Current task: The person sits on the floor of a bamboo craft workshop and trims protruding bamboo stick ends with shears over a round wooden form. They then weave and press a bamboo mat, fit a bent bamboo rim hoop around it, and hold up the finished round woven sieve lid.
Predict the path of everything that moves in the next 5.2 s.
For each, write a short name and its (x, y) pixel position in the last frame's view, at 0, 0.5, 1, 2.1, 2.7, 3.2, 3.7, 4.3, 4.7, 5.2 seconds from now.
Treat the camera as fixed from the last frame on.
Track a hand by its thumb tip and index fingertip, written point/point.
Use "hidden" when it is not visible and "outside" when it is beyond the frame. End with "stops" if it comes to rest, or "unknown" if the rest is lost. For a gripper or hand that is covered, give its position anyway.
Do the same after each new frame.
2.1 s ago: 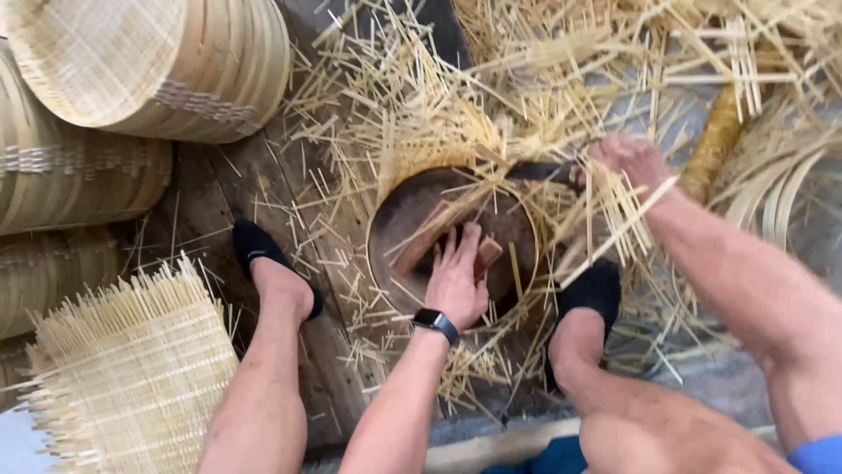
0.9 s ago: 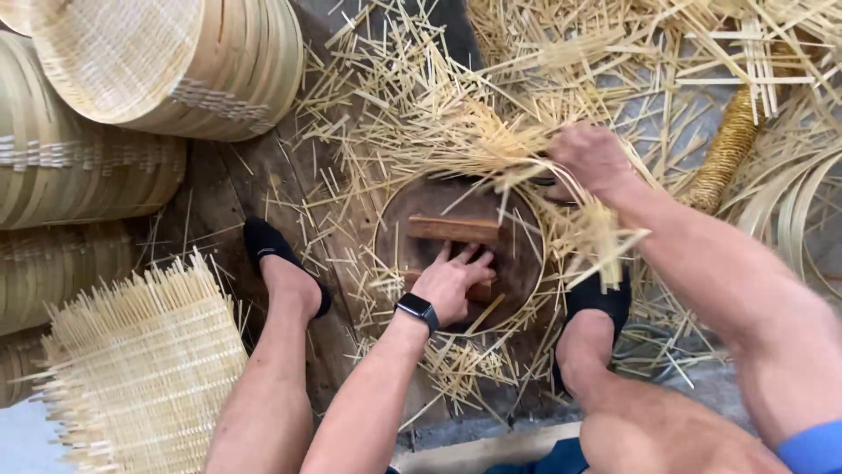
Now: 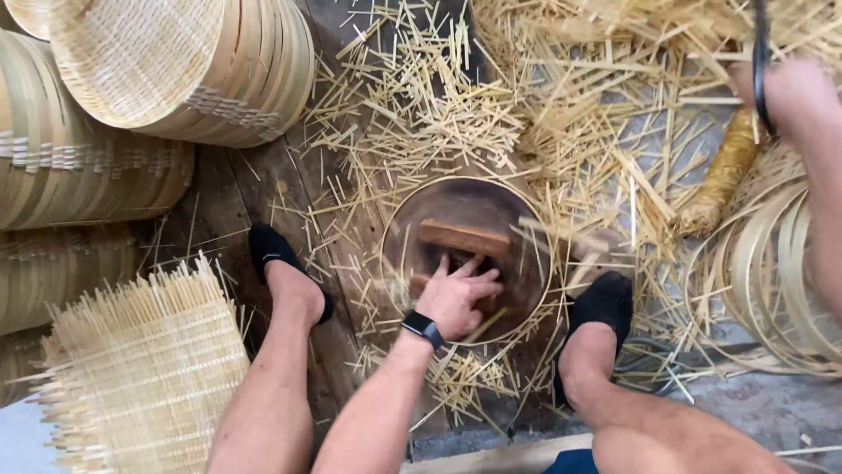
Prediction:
large black shears: (762, 59) (660, 162) (625, 120) (632, 131) stops
round dark wooden form: (464, 259) (465, 254) (475, 246) (469, 249) (476, 226) (474, 214) (485, 218) (534, 227) (532, 236) (498, 251)
round woven bamboo sieve lid: (464, 259) (467, 254) (478, 243) (468, 249) (476, 227) (474, 215) (444, 206) (521, 183) (384, 186) (460, 214)
left hand: (476, 316)/(500, 299) (508, 296)/(497, 258) (464, 168)/(459, 163) (397, 235)/(388, 234) (413, 271)/(412, 281) (465, 299)/(452, 300) (431, 287)/(418, 242) (466, 212)/(456, 176) (261, 176)/(296, 204) (362, 178)/(351, 185)
right hand: (738, 79)/(773, 99) (664, 183)/(682, 175) (625, 174)/(654, 156) (546, 245)/(552, 244) (556, 225)/(559, 221) (553, 233)/(564, 225) (465, 235)/(475, 210) (566, 245)/(557, 229) (577, 273)/(563, 259) (571, 279)/(572, 272)

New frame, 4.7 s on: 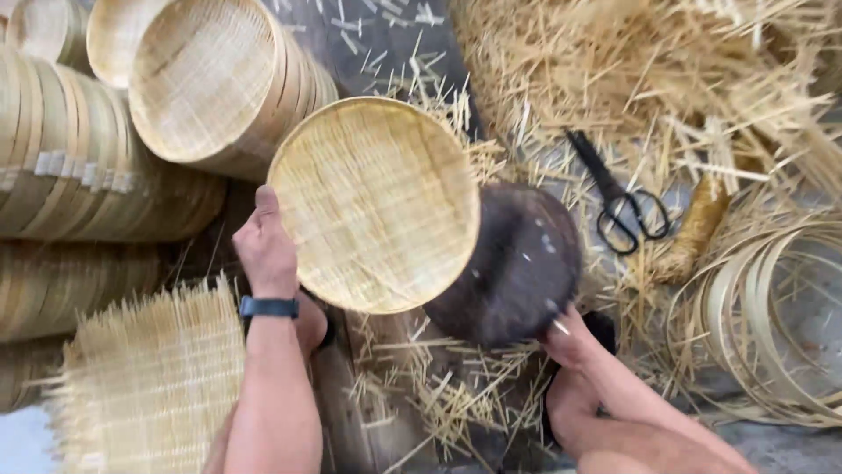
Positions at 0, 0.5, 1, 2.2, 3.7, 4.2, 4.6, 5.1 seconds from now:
round dark wooden form: (507, 263) (475, 274) (440, 286) (440, 286) hidden hidden hidden hidden
round woven bamboo sieve lid: (374, 204) (440, 234) (439, 193) (129, 102) (168, 150) stops
square woven bamboo mat: (151, 388) (151, 388) (151, 388) (151, 388) (332, 216) (441, 230) stops
left hand: (265, 188)/(293, 218) (354, 202)/(344, 209) (454, 288)/(469, 262) (231, 170)/(198, 133) (380, 335)/(389, 298) (390, 260)/(361, 251) (452, 327)/(464, 259) (459, 319)/(467, 254)
right hand: (548, 300)/(537, 288) (540, 302)/(542, 296) (538, 294)/(542, 291) (544, 291)/(546, 289) (574, 225)/(547, 227) (535, 231)/(536, 219) (533, 229)/(543, 217) (542, 225)/(551, 214)

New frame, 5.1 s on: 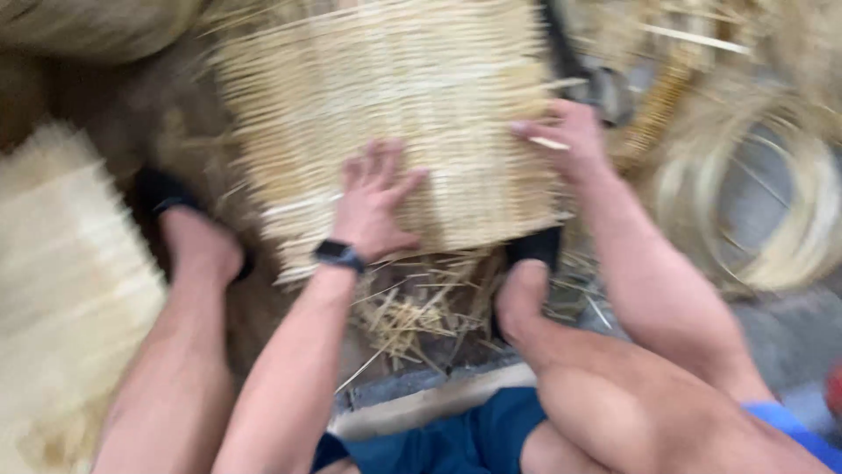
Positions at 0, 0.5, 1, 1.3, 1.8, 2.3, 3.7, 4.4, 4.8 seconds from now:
bamboo rim hoop: hidden hidden (790, 208) (800, 75) (483, 118) (466, 202) (414, 121) (408, 132) (410, 134)
left hand: (417, 247)/(427, 169) (423, 246)/(433, 167) (425, 244)/(433, 164) (471, 136)/(434, 98) (314, 136)/(347, 160) (301, 120)/(339, 136) (300, 148)/(292, 132) (323, 174)/(312, 166) (321, 169)/(310, 161)
right hand: (515, 133)/(525, 119) (670, 254)/(704, 232) (710, 257)/(715, 256) outside (677, 73)/(640, 54) (622, 101)/(588, 75) (541, 88)/(542, 63) (517, 112)/(518, 111) (507, 106)/(517, 99)

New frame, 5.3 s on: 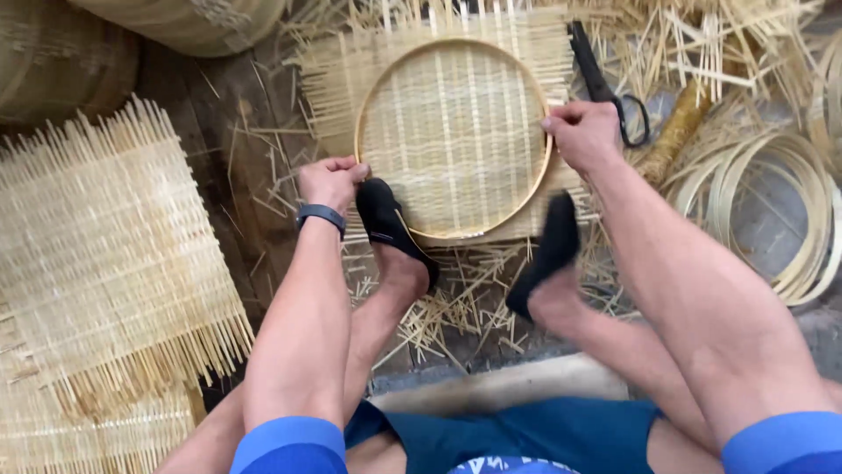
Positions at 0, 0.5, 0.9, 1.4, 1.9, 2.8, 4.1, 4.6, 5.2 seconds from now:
round dark wooden form: hidden hidden hidden hidden hidden hidden (458, 150) (450, 135) (461, 166)
square woven bamboo mat: (445, 129) (445, 129) (464, 115) (467, 123) (467, 148) (459, 146) (444, 150) (437, 144) (447, 167)
bamboo rim hoop: (453, 138) (458, 136) (478, 126) (469, 133) (466, 153) (459, 146) hidden hidden hidden
left hand: (368, 169)/(360, 164) (364, 111)/(344, 86) (441, 23)/(437, 24) (452, 13)/(444, 34) (450, 37)/(440, 58) (321, 101)/(339, 130) (325, 129)/(357, 126) (456, 158)/(384, 147) (440, 188)/(407, 126)
right hand: (545, 126)/(554, 120) (487, 182)/(473, 135) (442, 223)/(431, 183) (473, 26)/(471, 32) (518, 32)/(521, 72) (628, 52)/(614, 60) (574, 129)/(551, 122) (458, 135)/(428, 78) (559, 114)/(563, 95)

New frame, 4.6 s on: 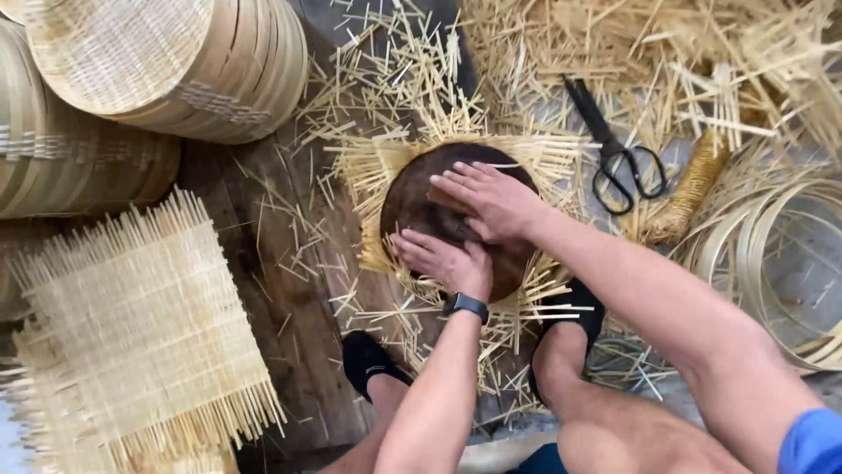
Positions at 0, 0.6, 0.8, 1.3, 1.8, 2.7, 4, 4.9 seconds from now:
large black shears: (612, 147) (612, 147) (616, 166) (623, 212) (617, 221) (565, 192) (536, 174) (518, 173)
round dark wooden form: (460, 221) (474, 247) (470, 246) (463, 240) (465, 240) (469, 247) (466, 243) (468, 241)
square woven bamboo mat: (454, 221) (466, 241) (466, 242) (466, 238) (469, 238) (464, 245) stops
left hand: (469, 239)/(401, 235) (455, 267)/(420, 217) (496, 246)/(449, 199) (494, 265)/(476, 205) (497, 266)/(479, 207) (490, 270)/(481, 207) (468, 285)/(499, 255) (508, 243)/(438, 208)
right hand: (467, 222)/(436, 177) (566, 195)/(569, 177) (625, 214)/(652, 183) (593, 247)/(607, 253) (594, 254)/(612, 266) (599, 190)/(613, 198) (571, 172)/(579, 164) (577, 167)/(588, 162)

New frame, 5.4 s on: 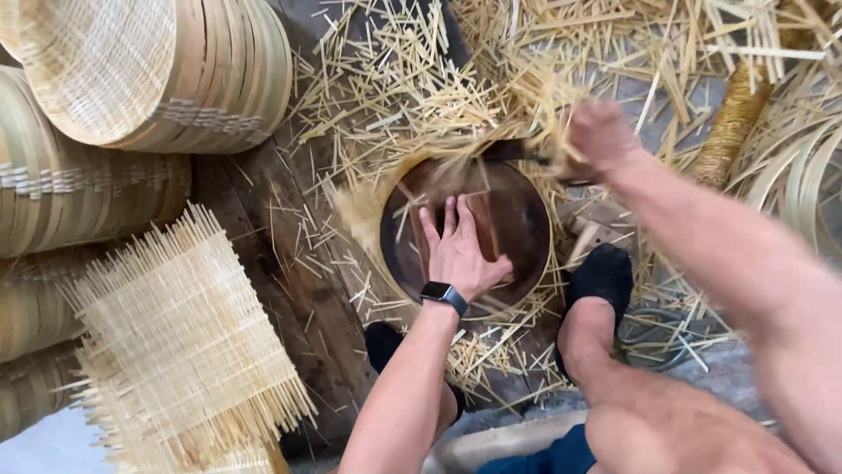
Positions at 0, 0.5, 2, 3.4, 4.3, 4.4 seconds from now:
large black shears: (529, 151) (529, 151) (553, 147) (556, 151) (728, 114) (727, 122)
square woven bamboo mat: (462, 234) (459, 235) (455, 231) (460, 232) (475, 237) (478, 243)
left hand: (504, 259)/(456, 194) (487, 268)/(476, 207) (466, 281)/(477, 266) (478, 294)/(476, 217) (447, 148)/(438, 159) (461, 150)/(446, 165)
right hand: (562, 146)/(591, 130) (556, 143)/(586, 145) (590, 115)/(599, 124) (593, 145)/(603, 143) (707, 158)/(714, 133) (606, 198)/(608, 182)

